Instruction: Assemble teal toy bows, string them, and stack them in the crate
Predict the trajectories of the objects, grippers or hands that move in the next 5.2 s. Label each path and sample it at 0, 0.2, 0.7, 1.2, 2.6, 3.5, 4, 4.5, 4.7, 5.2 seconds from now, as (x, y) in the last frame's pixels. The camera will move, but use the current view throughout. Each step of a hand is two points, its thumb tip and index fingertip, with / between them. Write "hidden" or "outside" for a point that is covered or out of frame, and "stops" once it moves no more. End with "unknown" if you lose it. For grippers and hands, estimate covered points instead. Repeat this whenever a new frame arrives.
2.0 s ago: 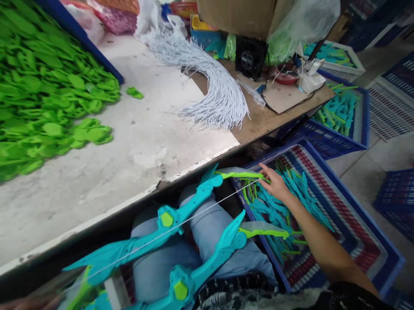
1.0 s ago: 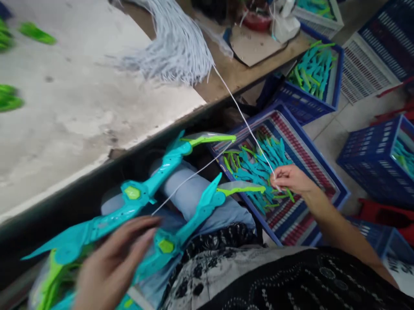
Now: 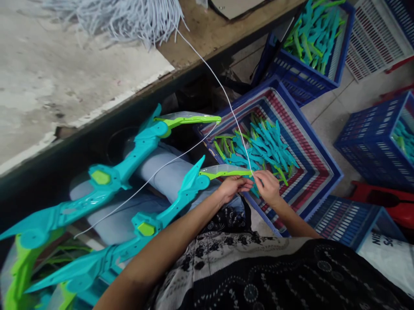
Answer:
teal toy bow with green tips: (146, 229) (146, 230) (147, 228) (170, 208) (146, 259) (162, 259) (143, 278) outside (117, 291) outside
white bowstring: (212, 73) (211, 78) (228, 194) (200, 219) (164, 261) (176, 267) (173, 267) (161, 278) (166, 269) (159, 279)
left hand: (251, 180)/(251, 182) (253, 180)/(252, 181) (218, 204)/(214, 210) outside outside outside outside outside outside outside
right hand: (255, 177)/(249, 178) (253, 179)/(248, 179) (250, 178)/(248, 162) (243, 162)/(238, 147) (91, 283)/(80, 262) (87, 297)/(68, 292) outside outside outside outside

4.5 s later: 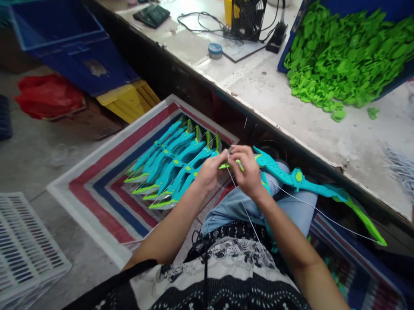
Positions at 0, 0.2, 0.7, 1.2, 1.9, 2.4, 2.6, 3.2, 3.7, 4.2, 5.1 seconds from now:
teal toy bow with green tips: (298, 178) (298, 178) (298, 178) (298, 178) (298, 178) (298, 178) (298, 178) (298, 178) (298, 178) (298, 178) (300, 188)
teal toy bow with green tips: (275, 232) (273, 224) (273, 223) (273, 223) (273, 223) (273, 226) (279, 222) (279, 224) (279, 220) stops
white bowstring: (323, 214) (323, 214) (323, 214) (323, 214) (323, 214) (323, 214) (323, 214) (318, 209) (317, 213) (321, 213) (306, 195)
left hand: (232, 155)/(234, 161) (226, 153)/(222, 156) (231, 155)/(225, 158) (224, 151)/(223, 153) (228, 152)/(224, 154) (225, 167)/(221, 169) (221, 173)/(219, 174) (208, 188)/(207, 186) (266, 175)/(264, 177) (271, 172)/(270, 172) (251, 136)/(251, 139)
right hand: (236, 154)/(233, 158) (225, 164)/(223, 167) (229, 157)/(224, 158) (227, 158)/(223, 161) (228, 154)/(221, 152) (224, 165)/(221, 168) (221, 172)/(217, 176) (263, 179)/(265, 181) (282, 194)/(277, 195) (279, 183)/(277, 179) (278, 176)/(272, 166)

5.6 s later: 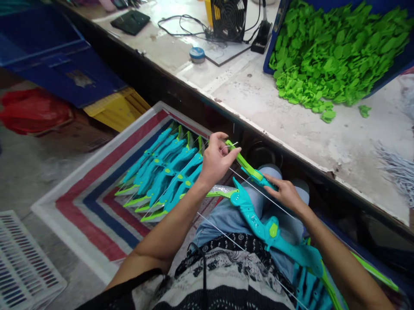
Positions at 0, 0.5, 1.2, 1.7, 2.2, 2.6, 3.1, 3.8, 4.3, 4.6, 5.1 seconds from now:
teal toy bow with green tips: (290, 200) (276, 195) (275, 199) (284, 209) (288, 211) (290, 210) (290, 212) (298, 219) (295, 205) (288, 197) (292, 200)
white bowstring: (294, 218) (278, 232) (260, 222) (268, 234) (269, 234) (270, 236) (267, 232) (299, 169) stops
white bowstring: (252, 257) (252, 257) (252, 257) (252, 257) (252, 257) (252, 257) (252, 257) (252, 257) (251, 250) (271, 191) (278, 200)
left hand: (235, 147)/(230, 141) (223, 159)/(222, 152) (221, 151)/(224, 155) (215, 150)/(212, 152) (219, 154)/(214, 157) (222, 160)/(221, 159) (225, 167)/(223, 169) (180, 181)/(182, 176) (266, 222)/(271, 218) (267, 226)/(255, 214) (288, 198)/(285, 194)
right hand: (265, 187)/(261, 174) (229, 156)/(227, 152) (230, 137)/(230, 141) (217, 152)/(216, 155) (219, 156)/(213, 151) (220, 157)/(217, 162) (224, 165)/(220, 168) (271, 191)/(270, 184) (292, 209)/(287, 199) (294, 197)/(288, 189) (333, 125)/(328, 124)

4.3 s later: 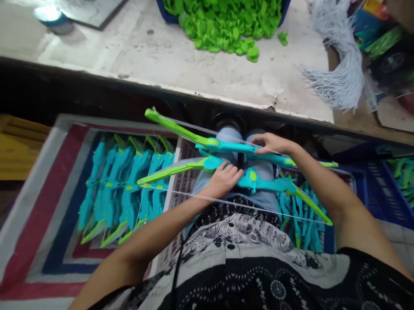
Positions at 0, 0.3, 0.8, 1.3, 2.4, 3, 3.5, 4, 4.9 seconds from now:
teal toy bow with green tips: (257, 151) (250, 148) (252, 146) (252, 146) (253, 143) (254, 143) (255, 145) (254, 145) (257, 147)
white bowstring: (236, 204) (233, 150) (239, 153) (239, 153) (239, 153) (239, 153) (239, 153) (239, 153) (242, 156)
small green plastic cap: hidden hidden (254, 47) (259, 46) (255, 149) (251, 150) (254, 149) stops
small green plastic cap: hidden hidden hidden hidden hidden hidden (257, 47) (289, 83) (254, 187)
left hand: (237, 176)/(241, 171) (239, 178)/(228, 175) (244, 146)/(243, 144) (246, 145)/(243, 138) (254, 144)/(251, 144) (254, 146)/(247, 144) (254, 140)/(253, 136) (254, 147)/(252, 134) (254, 166)/(253, 164)
right hand: (253, 154)/(247, 149) (250, 142)/(245, 140) (257, 58)/(254, 59) (259, 50)/(257, 51) (254, 146)/(253, 141) (250, 153)/(253, 139) (252, 49)/(256, 49) (292, 71)/(284, 86) (254, 188)/(252, 181)

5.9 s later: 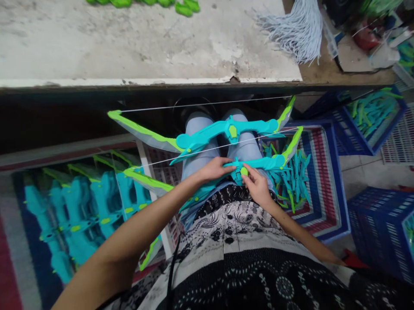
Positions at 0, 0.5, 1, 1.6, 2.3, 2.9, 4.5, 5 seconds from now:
teal toy bow with green tips: (233, 130) (233, 130) (233, 130) (233, 130) (233, 130) (233, 130) (97, 228) (104, 221)
teal toy bow with green tips: (237, 167) (237, 167) (238, 167) (238, 168) (234, 169) (238, 173) (113, 230) (124, 219)
white bowstring: (217, 148) (216, 148) (216, 148) (219, 150) (219, 151) (227, 147) hidden hidden
small green plastic cap: (244, 172) (239, 174) (240, 174) (239, 177) (236, 177) (240, 176) hidden hidden
right hand: (242, 175)/(239, 165) (239, 178)/(237, 169) (238, 177)/(238, 165) (236, 181)/(235, 162) (234, 179)/(234, 161) (243, 181)/(238, 161) (173, 150)/(161, 143) (173, 149)/(167, 143)

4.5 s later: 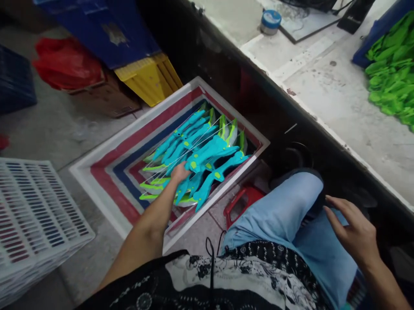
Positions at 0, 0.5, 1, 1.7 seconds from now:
teal toy bow with green tips: (197, 170) (202, 169) (206, 167) (206, 167)
left hand: (195, 170)/(189, 163) (198, 171)/(196, 165) (191, 161)/(187, 154) (189, 159)/(188, 152)
right hand: (325, 208)/(324, 196) (313, 199)/(310, 189) (320, 210)/(320, 202) (311, 180)/(306, 169)

